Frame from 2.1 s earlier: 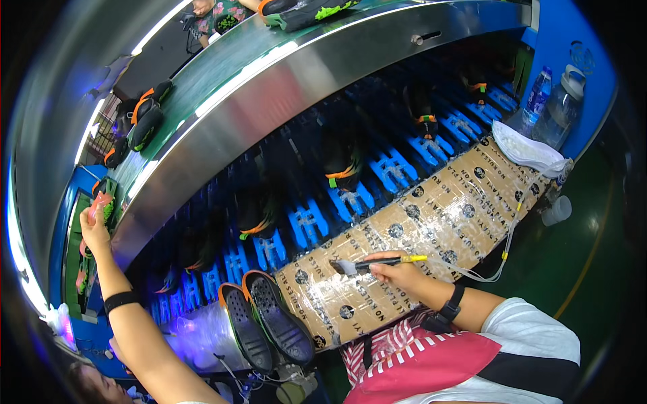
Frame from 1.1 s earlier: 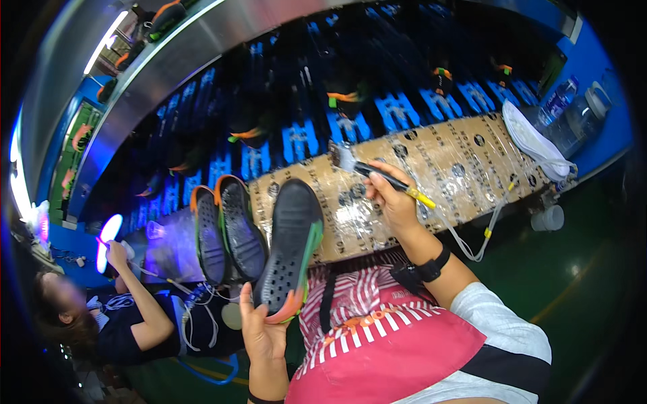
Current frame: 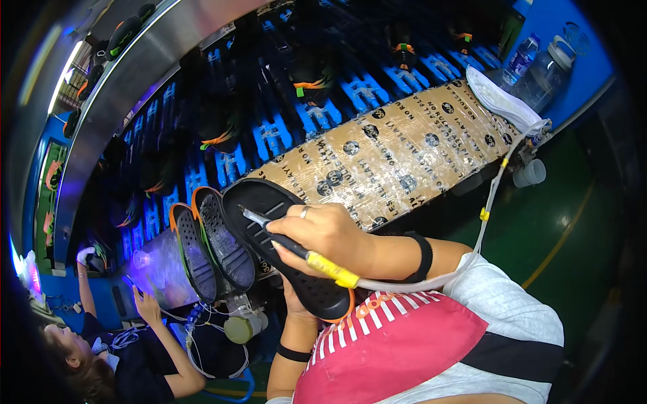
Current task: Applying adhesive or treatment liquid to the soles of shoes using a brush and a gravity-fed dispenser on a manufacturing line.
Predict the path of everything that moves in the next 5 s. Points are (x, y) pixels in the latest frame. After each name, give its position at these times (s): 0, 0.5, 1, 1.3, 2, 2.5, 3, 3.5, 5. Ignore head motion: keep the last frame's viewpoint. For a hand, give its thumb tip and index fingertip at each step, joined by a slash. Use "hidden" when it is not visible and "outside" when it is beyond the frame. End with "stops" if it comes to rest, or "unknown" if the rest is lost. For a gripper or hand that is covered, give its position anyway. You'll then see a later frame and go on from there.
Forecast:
tube-fed glue brush with black and yellow handle: (293, 247) (281, 267) (293, 304) (291, 304) (299, 302) (304, 297) (317, 307) (322, 300) (329, 219)
black shoe sole with orange and green trim: (283, 247) (274, 250) (245, 248) (233, 247) (200, 261) (188, 259) (214, 231) (268, 224) (257, 264)
left hand: (278, 265)/(301, 239) (270, 272)/(292, 247) (256, 275)/(281, 255) (246, 278)/(265, 253) (210, 287)/(231, 249) (200, 298)/(230, 254) (210, 286)/(227, 248) (231, 259)/(256, 246) (227, 282)/(252, 251)
right hand: (282, 245)/(283, 233) (275, 266)/(269, 256) (282, 301)/(269, 293) (281, 301)/(268, 294) (290, 316)/(272, 306) (297, 314)/(280, 306) (309, 321)/(290, 315) (313, 308)/(294, 311) (323, 232)/(310, 214)

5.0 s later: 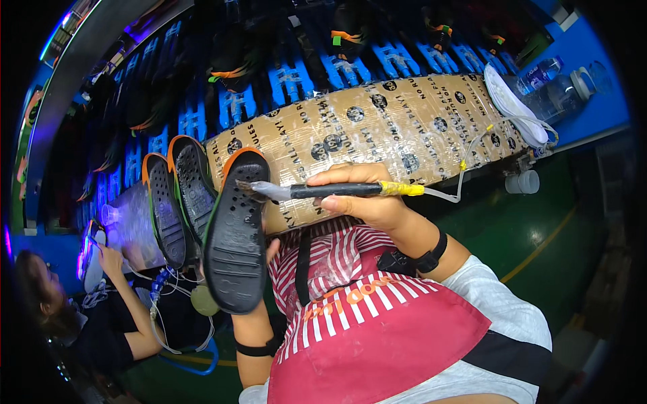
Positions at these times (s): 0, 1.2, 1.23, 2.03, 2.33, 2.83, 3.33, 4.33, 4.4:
tube-fed glue brush with black and yellow handle: (332, 190) (290, 187) (286, 186) (276, 210) (283, 234) (269, 211) (269, 230) (291, 266) (292, 275)
black shoe sole with orange and green trim: (237, 230) (268, 214) (269, 214) (256, 206) (239, 191) (261, 205) (251, 191) (191, 199) (187, 203)
left hand: (201, 249)/(232, 215) (231, 249)/(269, 210) (235, 249)/(270, 211) (224, 239)/(245, 202) (222, 227)/(248, 190) (240, 240)/(245, 201) (227, 244)/(252, 200) (204, 221)/(220, 185) (203, 220)/(218, 185)
right hand: (323, 204)/(310, 182) (264, 193)/(268, 177) (262, 192)/(266, 175) (259, 211)/(258, 193) (262, 243)/(253, 223) (257, 199)/(257, 179) (259, 220)/(253, 201) (274, 281)/(256, 263) (276, 290)/(257, 275)

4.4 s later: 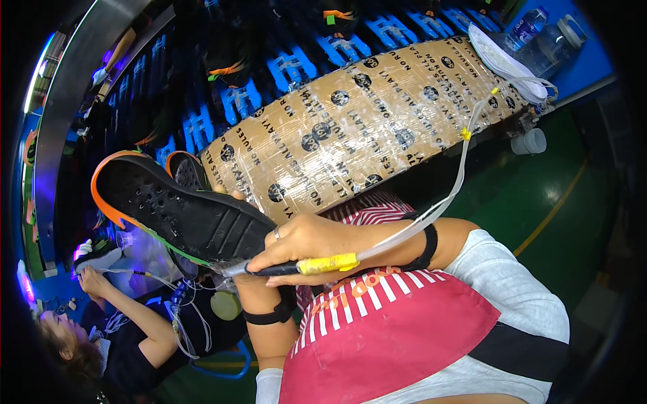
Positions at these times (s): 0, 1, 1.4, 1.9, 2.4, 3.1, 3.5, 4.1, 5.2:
tube-fed glue brush with black and yellow handle: (286, 268) (318, 272) (325, 276) (319, 274) (332, 267) (339, 155) (323, 151) (345, 113) (336, 108)
black shoe sole with orange and green trim: (184, 214) (202, 184) (264, 197) (290, 218) (276, 227) (284, 215) (252, 178) (255, 183) (245, 187)
left hand: (201, 227)/(209, 192) (172, 246)/(203, 194) (211, 207)/(241, 195) (250, 200)/(269, 200) (244, 206)/(263, 212) (248, 217)/(274, 205) (226, 217)/(255, 186) (243, 229)/(276, 198) (220, 245)/(252, 206)
right hand: (273, 284)/(252, 272) (310, 282)/(289, 281) (319, 284)/(297, 287) (319, 276)/(299, 281) (328, 267)/(308, 271) (322, 166)/(312, 155) (309, 167)/(299, 146) (338, 108)/(330, 101) (328, 109)/(320, 99)

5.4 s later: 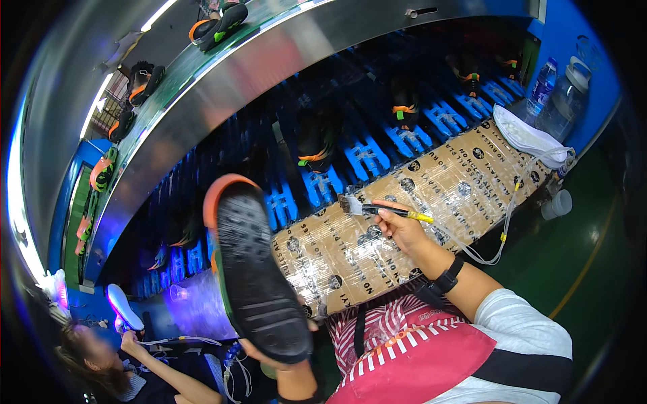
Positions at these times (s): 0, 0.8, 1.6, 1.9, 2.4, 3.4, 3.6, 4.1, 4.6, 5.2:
tube-fed glue brush with black and yellow handle: (385, 210) (385, 212) (388, 211) (387, 211) (385, 213) (386, 216) (385, 219) (383, 221) (385, 224) (386, 227)
black shoe sole with orange and green trim: (253, 271) (131, 112) stops
black shoe sole with orange and green trim: (267, 288) (267, 288) (267, 288) (264, 293) (248, 292) (85, 189) (95, 169) (99, 148) (93, 155) (93, 155)
black shoe sole with orange and green trim: (102, 171) (102, 171) (102, 171) (102, 171) (102, 171) (102, 171) (102, 171) (102, 171) (102, 171) (84, 182)
left hand: (237, 339)/(255, 291) (207, 264)/(225, 227) (298, 345)/(287, 343) (302, 322)/(275, 322) (274, 317)/(243, 323) (68, 229)/(74, 226) (98, 180)/(88, 200) (101, 163)/(79, 190) (75, 187)/(70, 215) (91, 200)/(78, 189)
right hand: (381, 211)/(373, 202) (379, 212)/(369, 204) (383, 208)/(375, 202) (381, 212)/(374, 203) (381, 214)/(373, 205) (379, 217)/(371, 208) (378, 219)/(370, 210) (377, 224)/(370, 215) (380, 226)/(373, 218) (383, 231)/(376, 222)

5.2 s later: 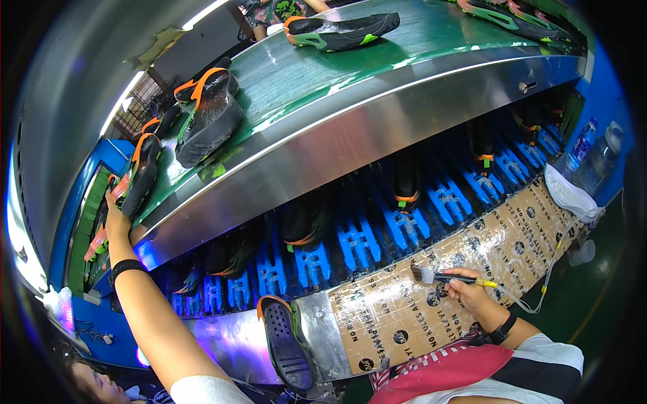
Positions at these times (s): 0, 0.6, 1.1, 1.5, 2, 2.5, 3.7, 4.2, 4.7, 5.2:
tube-fed glue brush with black and yellow handle: (453, 278) (451, 274) (452, 272) (466, 266) (462, 264) (472, 266) (423, 365) (414, 391) (425, 384) (428, 377)
black shoe sole with orange and green trim: (120, 189) (116, 208) outside outside outside (392, 340) (392, 342) (374, 342) (365, 348) (366, 350)
left hand: (124, 206)/(108, 190) (115, 213)/(109, 210) outside outside outside (392, 400)/(381, 390) (394, 370)/(411, 344) (379, 373)/(398, 349) (371, 377)/(393, 354) (373, 373)/(391, 350)
right hand: (451, 282)/(444, 273) (447, 277)/(439, 269) (448, 271)/(440, 263) (466, 266)/(456, 254) (463, 262)/(452, 251) (469, 264)/(460, 252) (413, 365)/(416, 356) (407, 386)/(405, 382) (411, 387)/(410, 381) (412, 382)/(411, 374)

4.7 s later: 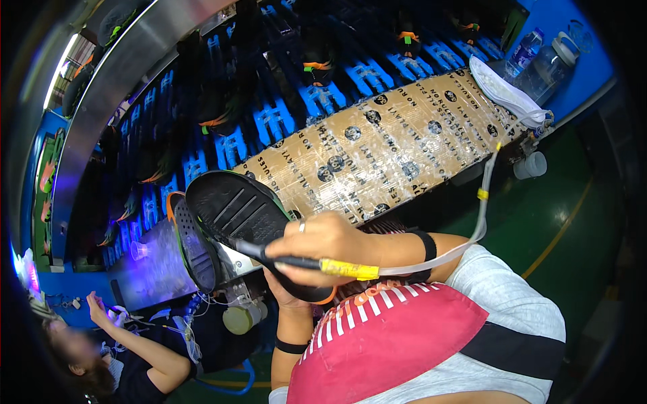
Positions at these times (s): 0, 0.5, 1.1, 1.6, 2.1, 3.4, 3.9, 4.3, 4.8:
tube-fed glue brush with black and yellow handle: (303, 263) (302, 251) (301, 292) (308, 275) (305, 274) (307, 286) (311, 281) (316, 291) (332, 293)
black shoe sole with orange and green trim: (255, 230) (258, 233) (234, 228) (214, 238) (211, 244) (203, 244) (192, 245) (186, 235) (247, 207)
left hand: (261, 263)/(285, 236) (264, 258)/(285, 233) (247, 267)/(279, 230) (227, 269)/(254, 228) (227, 273)/(247, 233) (215, 274)/(241, 229) (206, 277)/(229, 237) (204, 279)/(238, 234) (230, 260)/(252, 234)
right hand: (287, 266)/(280, 255) (283, 256)/(274, 242) (288, 287)/(277, 277) (293, 291)/(279, 279) (296, 291)/(283, 277) (295, 300)/(277, 289) (301, 300)/(283, 291) (309, 302)/(289, 294) (320, 299)/(300, 300)

